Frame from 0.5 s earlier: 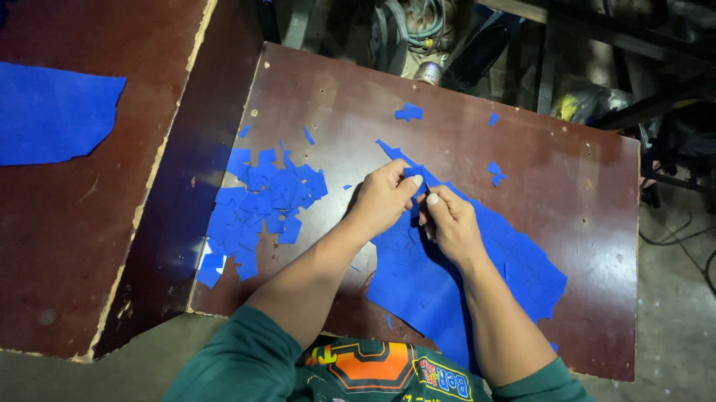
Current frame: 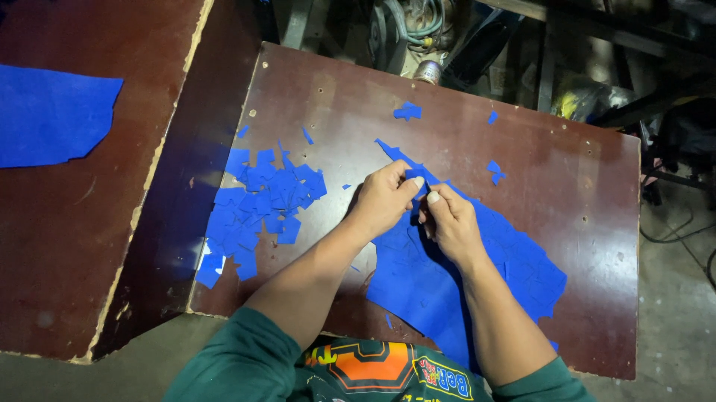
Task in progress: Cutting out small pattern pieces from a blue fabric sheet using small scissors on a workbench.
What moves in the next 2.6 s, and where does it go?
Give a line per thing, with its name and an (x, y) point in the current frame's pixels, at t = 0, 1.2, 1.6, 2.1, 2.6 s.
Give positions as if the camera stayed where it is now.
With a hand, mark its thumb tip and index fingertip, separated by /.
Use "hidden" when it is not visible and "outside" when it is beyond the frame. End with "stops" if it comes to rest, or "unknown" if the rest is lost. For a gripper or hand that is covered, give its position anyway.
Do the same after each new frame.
small scissors with red handles: (427, 194) (450, 202) (451, 205) (459, 225) (457, 218)
small blue fabric pattern piece: (415, 174) (402, 165) (398, 165) (401, 161) (316, 184)
left hand: (417, 181)/(417, 188) (405, 169)/(409, 177) (403, 173)/(404, 167) (388, 157)/(394, 156) (318, 179)/(303, 142)
right hand: (432, 193)/(419, 201) (462, 182)/(440, 176) (459, 184)/(446, 170) (467, 215)/(454, 204) (462, 216)/(449, 205)

